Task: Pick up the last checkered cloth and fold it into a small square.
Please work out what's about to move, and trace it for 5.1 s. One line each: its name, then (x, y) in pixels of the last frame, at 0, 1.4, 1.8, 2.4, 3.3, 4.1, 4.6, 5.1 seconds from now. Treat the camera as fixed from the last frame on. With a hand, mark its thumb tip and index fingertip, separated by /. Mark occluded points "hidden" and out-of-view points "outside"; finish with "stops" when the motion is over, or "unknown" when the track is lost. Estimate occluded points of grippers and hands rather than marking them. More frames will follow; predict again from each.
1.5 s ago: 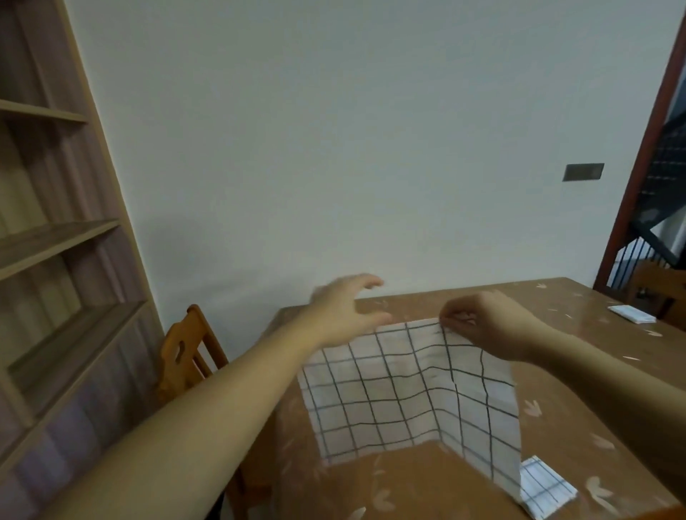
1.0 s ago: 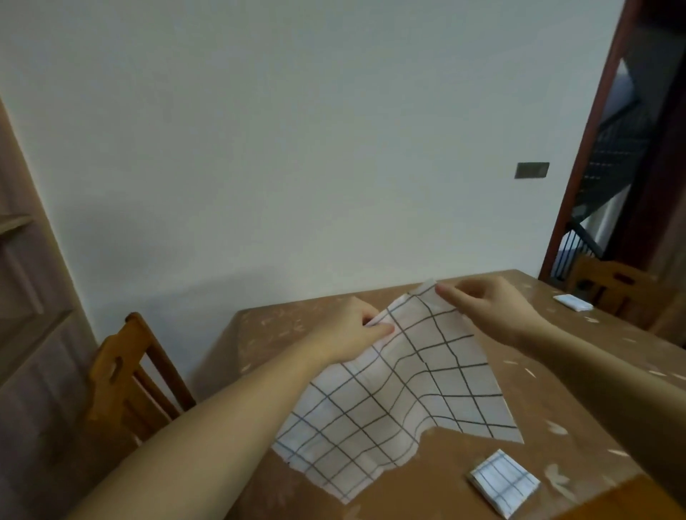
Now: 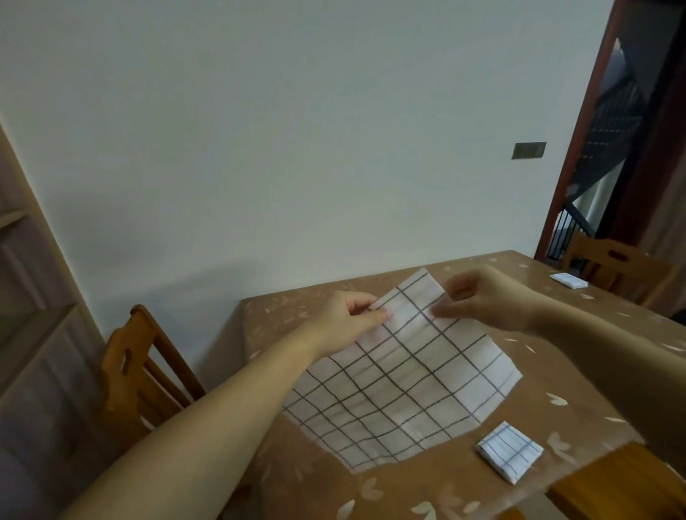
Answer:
white checkered cloth: (402, 375) (428, 401) (432, 456) (443, 425) (419, 418) (449, 448) (451, 434) (423, 420)
left hand: (392, 310)/(391, 323) (380, 328)/(367, 332) (373, 398)/(360, 368) (356, 367)/(351, 354) (402, 342)/(399, 352) (414, 387)/(414, 387) (407, 348)/(409, 342) (384, 326)/(384, 330)
right hand: (429, 310)/(431, 310) (532, 298)/(500, 326) (480, 395)/(471, 385) (504, 359)/(495, 353) (486, 403)/(475, 385) (485, 356)/(500, 380) (556, 388)/(506, 375) (509, 352)/(490, 357)

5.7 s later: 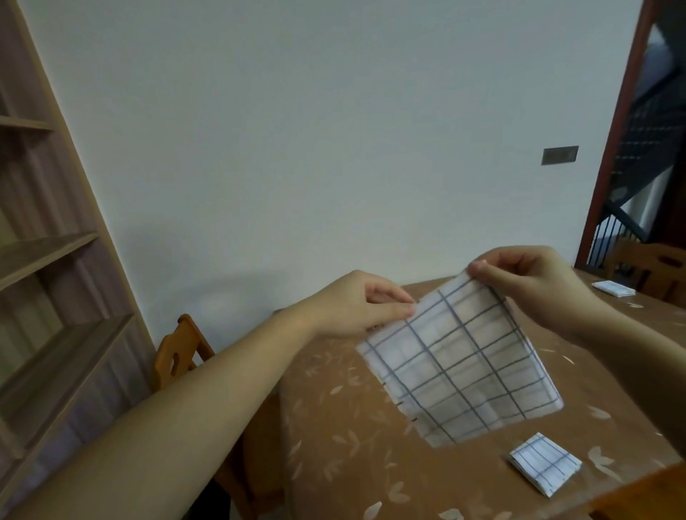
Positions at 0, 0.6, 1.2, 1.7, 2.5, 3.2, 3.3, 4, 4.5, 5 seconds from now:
white checkered cloth: (461, 365) (401, 333) (443, 344) (500, 334) (503, 364) (500, 383) (518, 407) (518, 386) (532, 389) (492, 353)
left hand: (417, 304)/(419, 305) (413, 234)/(411, 250) (442, 237)/(441, 250) (458, 332)/(461, 316) (429, 308)/(463, 333) (442, 362)/(450, 342) (461, 373)/(467, 350) (477, 333)/(476, 347) (499, 381)/(478, 407) (473, 371)/(449, 368)
right hand: (468, 262)/(462, 279) (460, 330)/(467, 352) (471, 326)/(478, 340) (531, 315)/(523, 326) (575, 329)/(569, 348) (594, 371)/(554, 361) (578, 356)/(526, 336) (540, 299)/(520, 327) (539, 290)/(541, 333) (538, 285)/(529, 332)

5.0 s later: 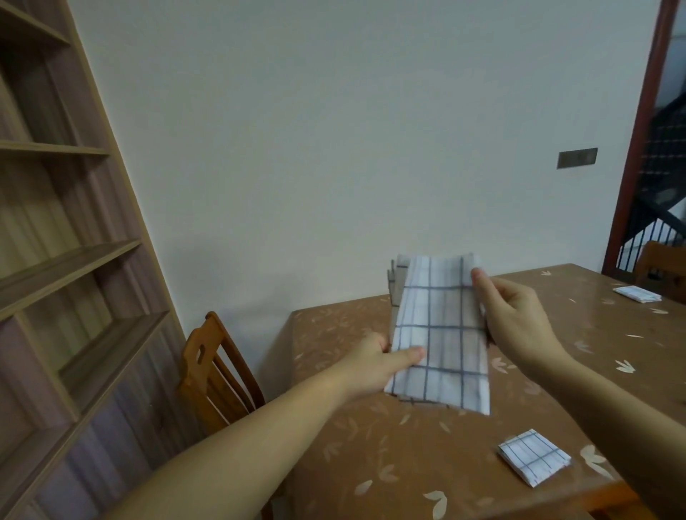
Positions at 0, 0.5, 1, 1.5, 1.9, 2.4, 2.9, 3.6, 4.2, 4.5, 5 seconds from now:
white checkered cloth: (439, 332) (420, 297) (433, 283) (433, 301) (434, 302) (431, 310) (426, 325) (432, 318) (438, 325) (439, 367) (425, 393)
left hand: (423, 347)/(411, 348) (407, 329)/(397, 339) (419, 325)/(418, 326) (434, 362)/(437, 357) (419, 325)/(430, 323) (397, 305)/(403, 302) (390, 302)/(404, 295) (406, 299)/(417, 311) (406, 305)/(414, 319) (421, 333)/(425, 341) (411, 409)/(411, 398)
right hand: (471, 273)/(468, 314) (434, 319)/(454, 362) (431, 322)/(468, 369) (488, 254)/(495, 294) (459, 305)/(454, 324) (466, 317)/(449, 323) (476, 300)/(451, 306) (478, 291)/(474, 302) (464, 330)/(453, 333) (456, 350)/(449, 363) (443, 373)/(439, 395)

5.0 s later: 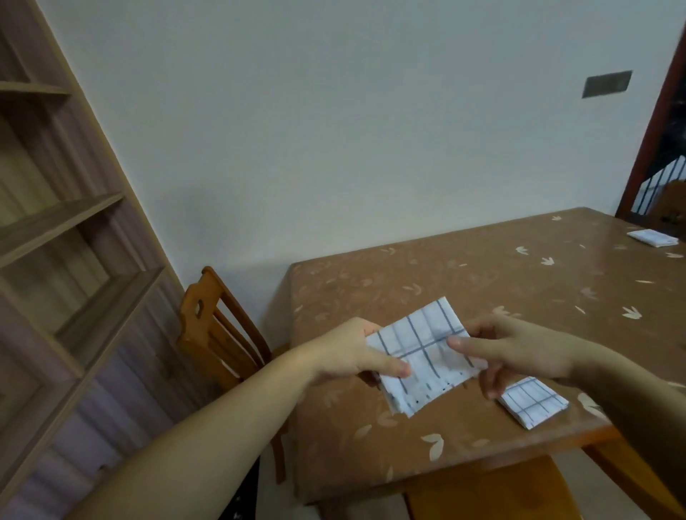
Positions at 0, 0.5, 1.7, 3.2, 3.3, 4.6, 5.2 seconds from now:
white checkered cloth: (424, 355) (369, 373) (316, 334) (305, 319) stops
left hand: (409, 371)/(409, 358) (346, 356)/(355, 359) (303, 347)/(306, 342) (296, 333)/(295, 332) (296, 332)/(295, 332) (320, 351)/(318, 337) (407, 446)/(400, 421)
right hand: (445, 336)/(440, 358) (375, 312)/(386, 354) (325, 346)/(327, 337) (311, 327)/(316, 313) (311, 326)/(316, 314) (379, 356)/(393, 335) (500, 462)/(504, 433)

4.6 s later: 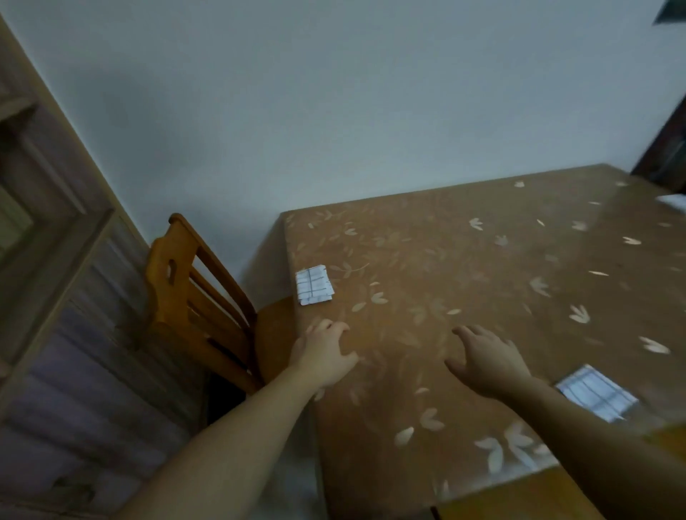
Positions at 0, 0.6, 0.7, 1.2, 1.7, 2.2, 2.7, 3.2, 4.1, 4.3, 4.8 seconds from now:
white checkered cloth: (596, 393) (596, 393) (596, 393) (596, 393) (596, 393) (587, 398) (559, 413) (565, 415) (582, 417) stops
left hand: (358, 346)/(349, 323) (505, 494)/(483, 450) outside/(525, 474) (631, 502)/(598, 465) (607, 453)/(578, 435) (589, 430)/(569, 421) (553, 447)/(542, 444) (554, 444)/(550, 446) outside outside outside
right hand: (439, 356)/(450, 325) outside/(632, 475) outside/(682, 499) outside (665, 416)/(654, 408) (628, 404)/(636, 415) (600, 418)/(604, 430) (607, 417)/(617, 431) outside outside outside

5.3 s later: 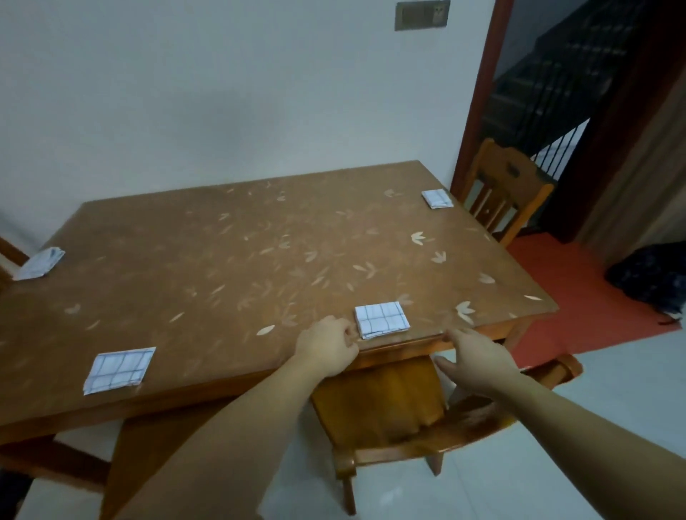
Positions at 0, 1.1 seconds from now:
left hand: (356, 342)/(351, 335) (368, 321)/(369, 326)
right hand: (429, 352)/(436, 334) (413, 313)/(418, 318)

